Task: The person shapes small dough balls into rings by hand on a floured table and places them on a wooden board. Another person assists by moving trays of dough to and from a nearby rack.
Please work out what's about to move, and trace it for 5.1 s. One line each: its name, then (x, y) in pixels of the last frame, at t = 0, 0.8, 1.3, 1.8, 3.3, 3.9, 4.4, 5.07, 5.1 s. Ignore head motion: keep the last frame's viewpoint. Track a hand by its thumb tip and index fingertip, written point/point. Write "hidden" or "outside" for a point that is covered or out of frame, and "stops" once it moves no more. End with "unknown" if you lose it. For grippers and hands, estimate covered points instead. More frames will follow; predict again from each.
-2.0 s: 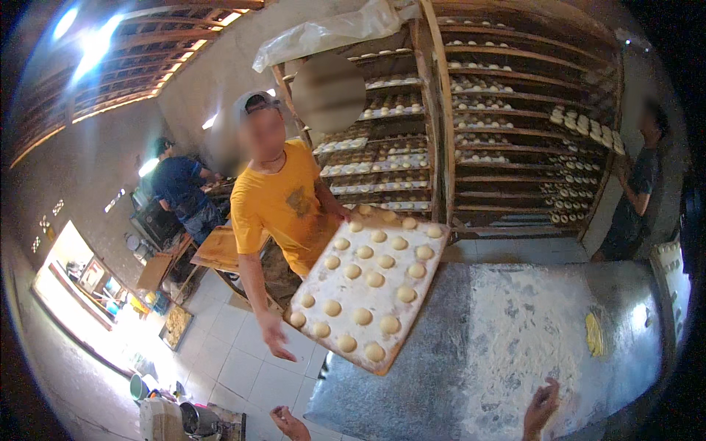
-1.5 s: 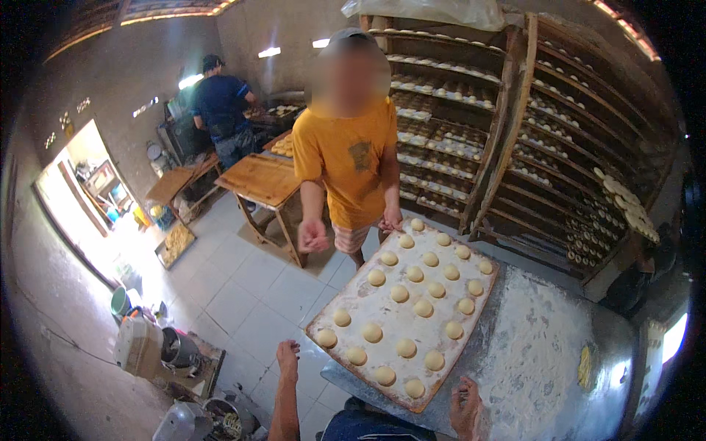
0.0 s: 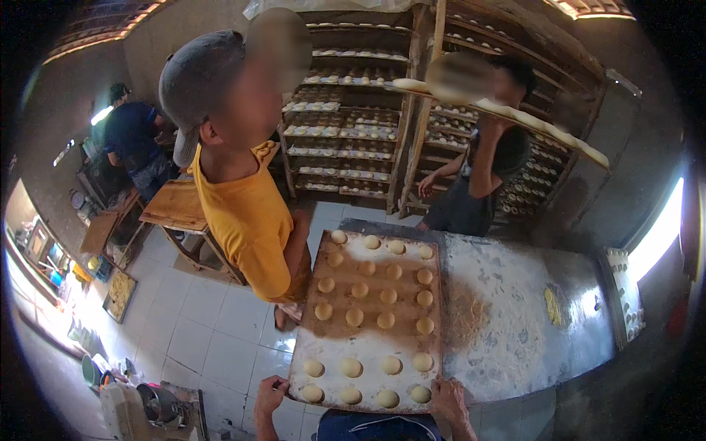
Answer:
wooden dough board: (370, 320) (373, 313) (369, 315) (374, 313) (382, 331) hidden hidden hidden hidden
dough piece: hidden hidden hidden hidden (406, 272) (406, 272) (418, 396) (497, 326) (498, 327)
dough ball: hidden hidden hidden hidden (367, 268) (367, 268) (387, 387) (480, 323) (481, 322)
left hand: (288, 384)/(287, 386) (286, 391)/(281, 391) (288, 390)/(283, 388) (292, 391)/(283, 388) (281, 384)/(278, 384) (345, 431)/(345, 435) (393, 392)/(385, 382) (494, 328)/(492, 316) (495, 329)/(491, 318)
right hand: (436, 384)/(438, 385) (437, 375)/(440, 376) (438, 374)/(444, 378) (440, 374)/(444, 379) (450, 383)/(459, 367) (454, 386)/(454, 375) (416, 402)/(418, 390) (504, 325)/(509, 321) (505, 327)/(510, 323)

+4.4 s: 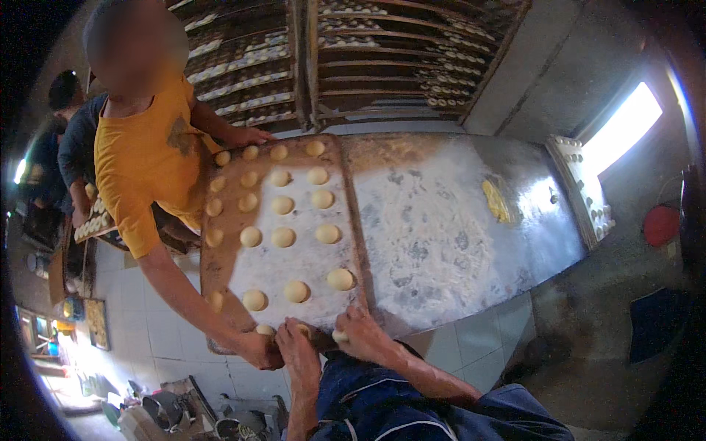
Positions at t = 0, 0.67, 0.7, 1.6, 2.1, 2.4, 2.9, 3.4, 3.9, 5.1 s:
dough piece: (341, 335) (429, 231) (431, 232) (426, 260) (401, 282) (391, 300) (368, 335) (351, 323) (345, 324) (345, 324)
dough ball: (302, 330) (399, 232) stops
dough piece: (340, 279) (340, 279) (340, 279) (340, 279) (340, 279) (340, 279) (340, 279) (340, 279) (357, 287) (428, 264)
dough piece: (296, 291) (296, 291) (296, 291) (296, 291) (296, 291) (296, 291) (296, 291) (296, 291) (296, 290) (417, 248)
left hand: (309, 335)/(296, 325) (420, 235)/(413, 221) (422, 237)/(413, 224) (404, 257)/(401, 251) (384, 270)/(389, 278) (377, 284)/(382, 291) (363, 320)/(362, 324) (335, 314)/(329, 308) (298, 294)/(286, 283) (413, 263)/(407, 256)
right hand: (341, 342)/(340, 327) (437, 229)/(442, 223) (437, 231)/(443, 225) (430, 244)/(421, 254) (410, 262)/(397, 280) (400, 282)/(391, 300) (376, 319)/(377, 331) (360, 306)/(363, 280) (363, 288)/(363, 274) (432, 250)/(422, 264)

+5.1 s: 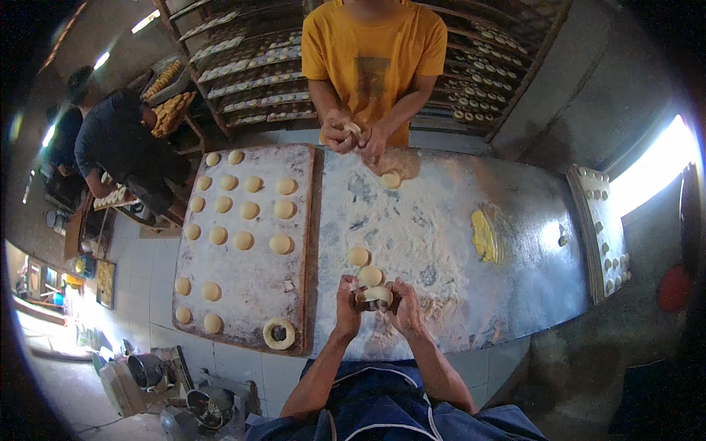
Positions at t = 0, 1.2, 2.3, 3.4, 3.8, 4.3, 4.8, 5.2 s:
dough piece: (376, 295) (298, 320) (284, 295) stops
dough piece: (370, 276) (370, 276) (375, 278) (392, 303) (371, 310) (324, 321) (276, 335) (247, 330)
left hand: (362, 290)/(358, 282) (298, 301)/(302, 307) (290, 286)/(282, 276) (375, 299)/(372, 294) (359, 297)/(359, 305) (317, 310)/(315, 313) (270, 322)/(273, 322) (223, 321)/(237, 327)
right hand: (385, 281)/(374, 294) (298, 312)/(306, 320) (383, 284)/(391, 277) (403, 285)/(387, 301) (377, 293)/(371, 315) (323, 312)/(326, 322) (265, 333)/(268, 337) (250, 334)/(253, 325)

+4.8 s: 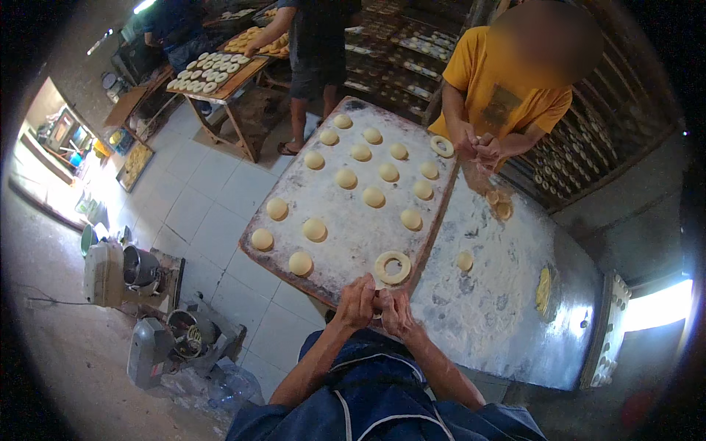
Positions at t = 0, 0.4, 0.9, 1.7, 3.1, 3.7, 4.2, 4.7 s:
dough piece: (377, 302) (342, 286) (337, 281) stops
dough piece: (314, 229) (314, 229) (313, 229) (483, 313) (432, 306) (393, 293) (358, 241) (354, 241)
dough piece: (300, 263) (300, 263) (301, 262) (457, 293) stops
left hand: (372, 287)/(370, 288) (316, 266)/(324, 278) (313, 268)/(301, 258) (476, 313)/(475, 301) (436, 293)/(431, 298) (391, 281)/(382, 282) (340, 232)/(339, 235) (360, 234)/(353, 226)
right hand: (376, 297)/(369, 301) (351, 291)/(351, 284) (313, 230)/(315, 213) (472, 317)/(482, 310) (436, 302)/(435, 298) (401, 283)/(384, 286) (362, 253)/(369, 241) (457, 300)/(465, 293)

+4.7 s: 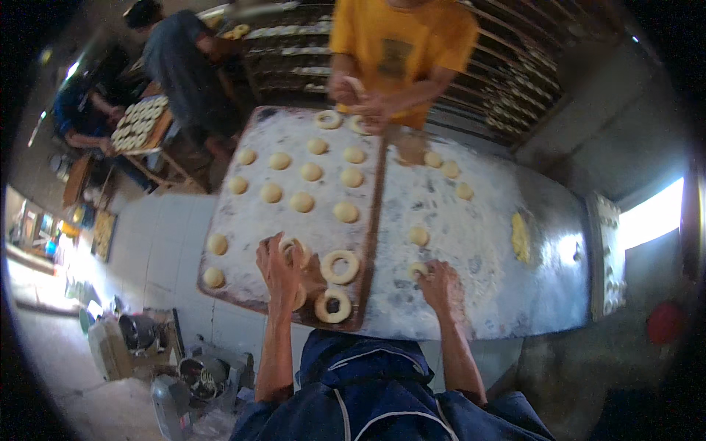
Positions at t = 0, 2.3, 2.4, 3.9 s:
dough piece: (418, 271) (559, 286) (561, 287) (346, 318)
left hand: (297, 244)/(288, 239) (554, 270)/(550, 281) (555, 270)/(551, 280) (320, 310)/(319, 306)
right hand: (423, 277)/(431, 267) (567, 280)/(549, 294) (571, 279)/(553, 292) (351, 314)/(344, 303)

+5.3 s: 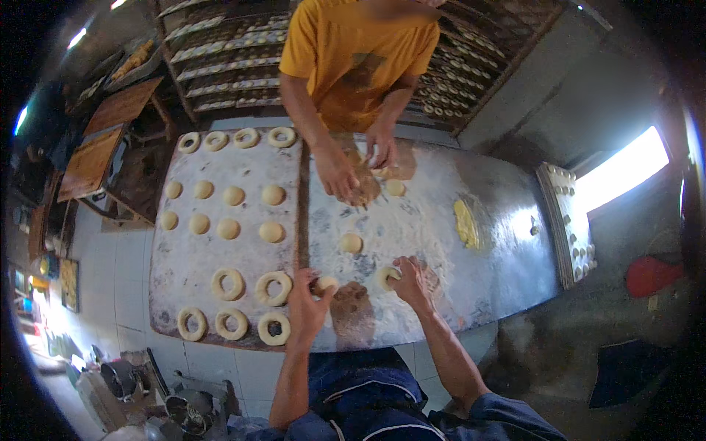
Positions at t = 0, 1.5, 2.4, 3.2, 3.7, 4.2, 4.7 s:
dough piece: (389, 277) (403, 295) (253, 302) (190, 280) stops
dough piece: (325, 286) (351, 275) (351, 275) (351, 275) (361, 276) (388, 287) (364, 288)
left hand: (325, 287)/(311, 275) (392, 282)/(386, 289) (248, 288)/(252, 290) (186, 270)/(180, 267) (360, 278)/(358, 272) (380, 288)/(379, 281) (348, 277)/(352, 284)
right hand: (386, 275)/(393, 266) (399, 276)/(387, 295) (258, 299)/(266, 302) (360, 280)/(366, 264) (364, 280)/(375, 260) (404, 267)/(389, 279) (368, 273)/(357, 289)

